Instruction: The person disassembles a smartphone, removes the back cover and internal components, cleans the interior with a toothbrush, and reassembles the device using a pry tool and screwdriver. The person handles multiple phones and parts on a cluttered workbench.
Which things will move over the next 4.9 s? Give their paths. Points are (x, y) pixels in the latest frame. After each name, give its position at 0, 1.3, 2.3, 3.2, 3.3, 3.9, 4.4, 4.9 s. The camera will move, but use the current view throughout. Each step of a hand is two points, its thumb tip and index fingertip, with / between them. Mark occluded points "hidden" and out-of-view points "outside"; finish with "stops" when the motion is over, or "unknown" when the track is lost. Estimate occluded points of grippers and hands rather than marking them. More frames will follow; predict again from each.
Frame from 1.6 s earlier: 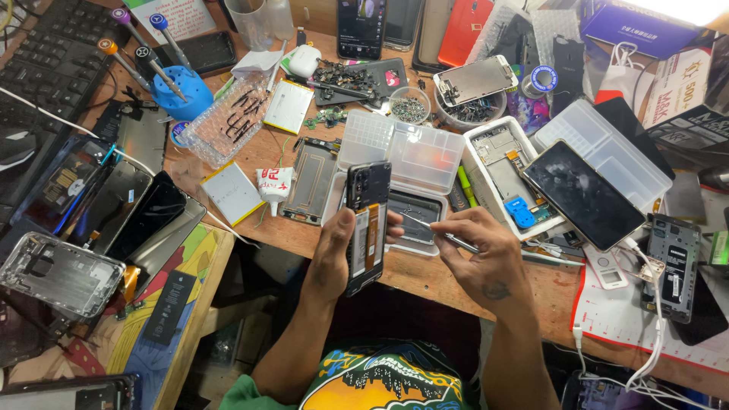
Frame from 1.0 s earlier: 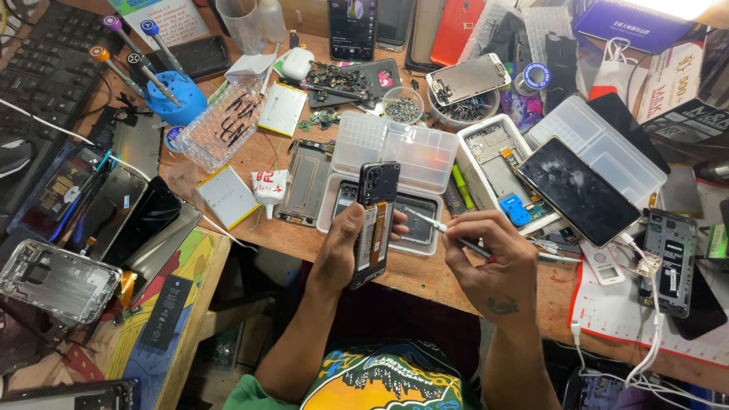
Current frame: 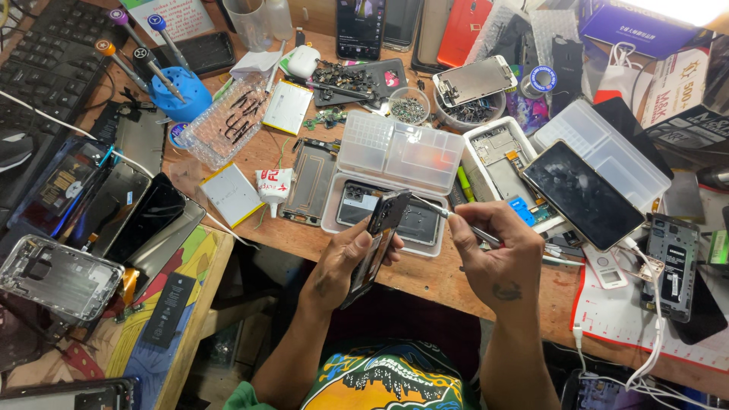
opened smartphone with exposed battery: (375, 246) (370, 247) (367, 250) (358, 248) (358, 249) (367, 250) (375, 240) (376, 242)
silver screwdriver with red cap: (456, 220) (442, 219) (439, 221) (446, 226) (439, 216) (428, 203) (422, 190) (420, 190)
black motherboard cover plate: (390, 211) (384, 213) (381, 213) (367, 206) (367, 207) (376, 209) (381, 196) (386, 200)
small black bottom speaker cover: hidden hidden hidden (349, 301) (349, 301) (359, 305) (369, 294) (368, 295)
left hand: (360, 234)/(398, 235) (367, 238)/(385, 209) (363, 234)/(387, 215) (335, 220)/(383, 243) (330, 220)/(384, 244) (342, 225)/(392, 242) (352, 212)/(400, 228) (357, 216)/(396, 232)
right hand: (455, 219)/(461, 211) (434, 224)/(436, 212) (434, 227)/(433, 208) (436, 234)/(438, 216) (439, 228)/(443, 207) (402, 198)/(407, 196) (407, 183)/(410, 182) (407, 190)/(414, 185)

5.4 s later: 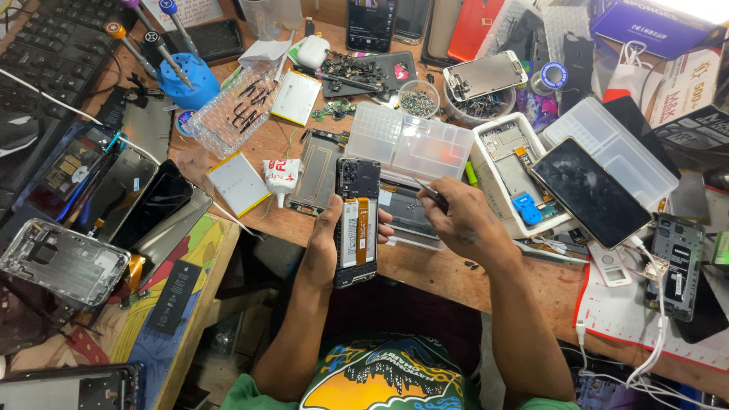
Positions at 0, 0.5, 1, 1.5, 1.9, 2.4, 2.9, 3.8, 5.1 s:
opened smartphone with exposed battery: (358, 223) (370, 222) (375, 226) (379, 226) (386, 231) (388, 232) (391, 237) (392, 239) (397, 227)
silver screwdriver with red cap: (433, 195) (477, 219) (467, 224) (469, 240) (470, 255) (470, 255) (470, 255) (470, 255) hidden
black motherboard cover plate: (359, 178) (369, 178) (376, 185) (380, 181) (394, 189) (400, 193) (405, 199) (406, 201) hidden
small black bottom speaker cover: (357, 274) (371, 272) (374, 277) (377, 278) (379, 283) (377, 282) (378, 286) (378, 289) hidden
left hand: (329, 196)/(377, 204) (339, 198)/(392, 205) (349, 204)/(398, 214) (348, 203)/(403, 212) (360, 207)/(415, 220) (368, 208)/(415, 219) (373, 212)/(418, 220) (372, 213)/(421, 227) (420, 235)/(385, 179)
right hand: (425, 200)/(424, 196) (473, 226)/(482, 201) (458, 228)/(472, 212) (426, 204)/(438, 183) (405, 210)/(418, 171) (412, 207)/(426, 183) (422, 205)/(434, 187) (426, 205)/(437, 189) (417, 209)/(414, 192)

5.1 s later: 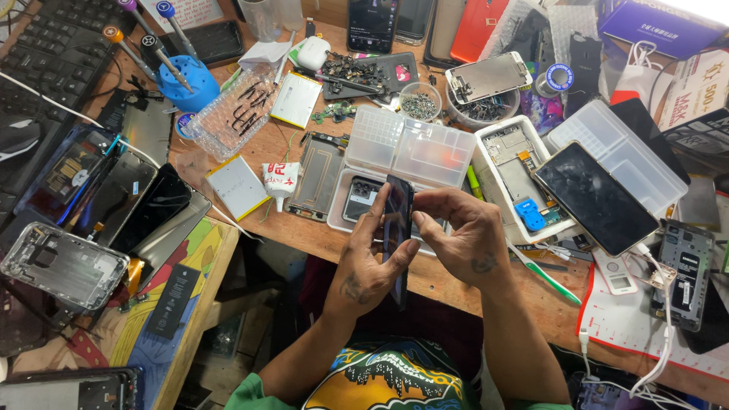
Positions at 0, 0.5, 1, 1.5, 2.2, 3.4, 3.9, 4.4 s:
opened smartphone with exposed battery: (398, 236) (400, 237) (401, 239) (402, 239) (388, 243) (395, 257) stops
black motherboard cover plate: hidden hidden hidden hidden (398, 197) (405, 213) (411, 211) (414, 221)
left hand: (421, 244)/(386, 186) (423, 247)/(388, 187) (424, 251)/(389, 187) (427, 256)/(390, 185) (359, 221)/(416, 229) (381, 232)/(418, 247) (373, 237)/(419, 254) (388, 245)/(428, 241)
right hand: (417, 217)/(415, 200) (421, 218)/(430, 195) (423, 220)/(429, 177) (424, 227)/(422, 182) (429, 223)/(435, 186) (415, 236)/(411, 193) (421, 233)/(428, 190) (424, 241)/(447, 214)

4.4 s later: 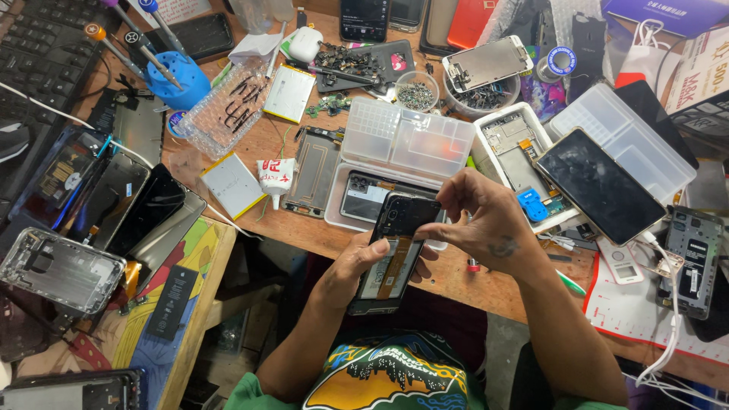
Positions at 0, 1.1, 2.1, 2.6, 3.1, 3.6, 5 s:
opened smartphone with exposed battery: (391, 255) (386, 240) (298, 218) (284, 218) (288, 217) (301, 216) (342, 176)
black motherboard cover plate: (409, 215) (421, 193) (362, 190) (359, 187) (355, 191) (351, 183) hidden
small black bottom speaker cover: (372, 306) (380, 291) (324, 267) (313, 267) (317, 266) (327, 267) (376, 223)
left hand: (382, 241)/(424, 235) (367, 213)/(416, 225) (253, 206)/(311, 182) (241, 209)/(301, 185) (244, 207)/(306, 185) (257, 204)/(325, 187) (302, 163)/(349, 146)
right hand: (419, 236)/(443, 208) (428, 217)/(443, 200) (380, 208)/(367, 191) (359, 223)/(340, 203) (359, 222)/(356, 203) (361, 221)/(350, 206) (393, 243)/(406, 235)

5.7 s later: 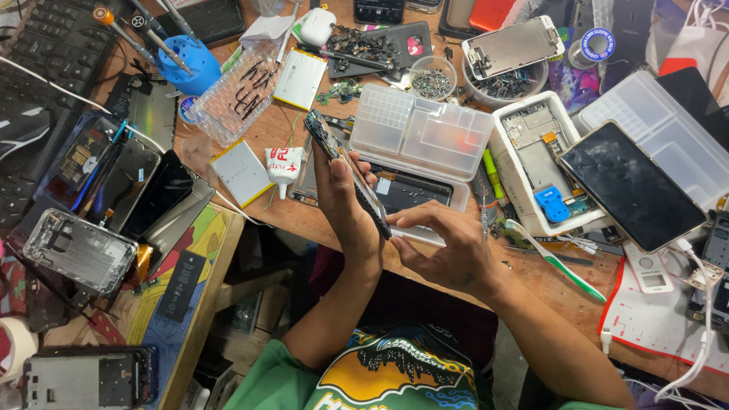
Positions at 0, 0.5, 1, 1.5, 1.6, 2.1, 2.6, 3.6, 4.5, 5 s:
opened smartphone with exposed battery: (347, 174) (353, 174) (341, 179) (352, 188) (355, 189) (375, 184) (379, 183) (378, 160) (381, 160) (384, 164)
green and white toothbrush: (555, 261) (555, 261) (537, 242) (522, 226) (524, 226) (561, 245) stops
thin metal pry tool: hidden hidden hidden hidden hidden (540, 226) (551, 190) (482, 228) (499, 214) (494, 201)
small black bottom speaker cover: (380, 225) (379, 227) (377, 228) (385, 237) (385, 238) (395, 241) (400, 229) (410, 215) (411, 219) (411, 224)
left hand: (334, 165)/(328, 134) (354, 160)/(318, 135) (302, 172)/(352, 150) (308, 176)/(365, 155) (311, 176)/(367, 154) (332, 171)/(371, 163) (377, 194)/(376, 165) (387, 189)/(381, 157) (388, 189)/(381, 156) (401, 182)/(391, 162)
right hand: (396, 240)/(399, 221) (403, 227)/(411, 219) (505, 233)/(508, 221) (522, 252)/(521, 240) (519, 248)/(519, 239) (527, 236)/(537, 230) (547, 189)/(558, 187) (497, 203)/(486, 194) (460, 218)/(457, 209) (451, 219)/(449, 213)

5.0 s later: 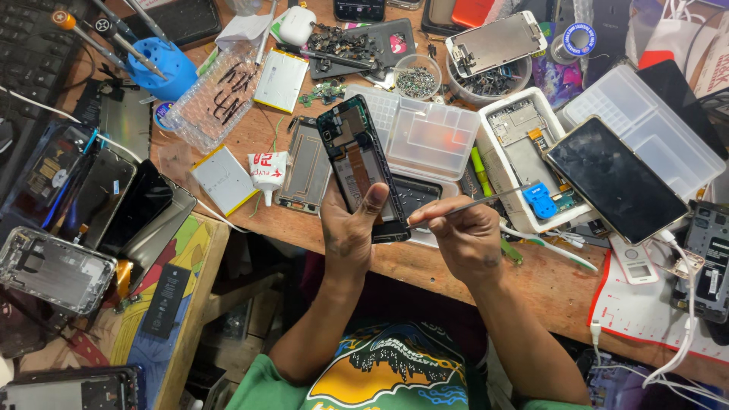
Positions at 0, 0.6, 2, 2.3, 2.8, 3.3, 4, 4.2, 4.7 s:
opened smartphone with exposed battery: (362, 170) (361, 169) (305, 169) (253, 171) (241, 178) (268, 174) (246, 184) (244, 183) (257, 183)
thin metal pry tool: (474, 204) (449, 196) (418, 212) (419, 215) (378, 245) (508, 242) (506, 254) stops
small black bottom speaker cover: (391, 232) (388, 230) (362, 212) (370, 196) (335, 195) (335, 195) (335, 195) (339, 192) (342, 188)
left hand: (379, 189)/(369, 167) (377, 182)/(364, 155) (319, 184)/(305, 171) (273, 184)/(257, 171) (259, 193)/(242, 177) (280, 189)/(270, 167) (262, 199)/(249, 184) (262, 201)/(248, 186) (272, 199)/(256, 178)
right hand: (432, 223)/(430, 216) (437, 209)/(426, 205) (384, 218)/(389, 209) (396, 217)/(397, 212) (374, 226)/(361, 208) (513, 254)/(517, 238) (338, 218)/(362, 203) (336, 211)/(359, 201) (353, 204)/(373, 203)

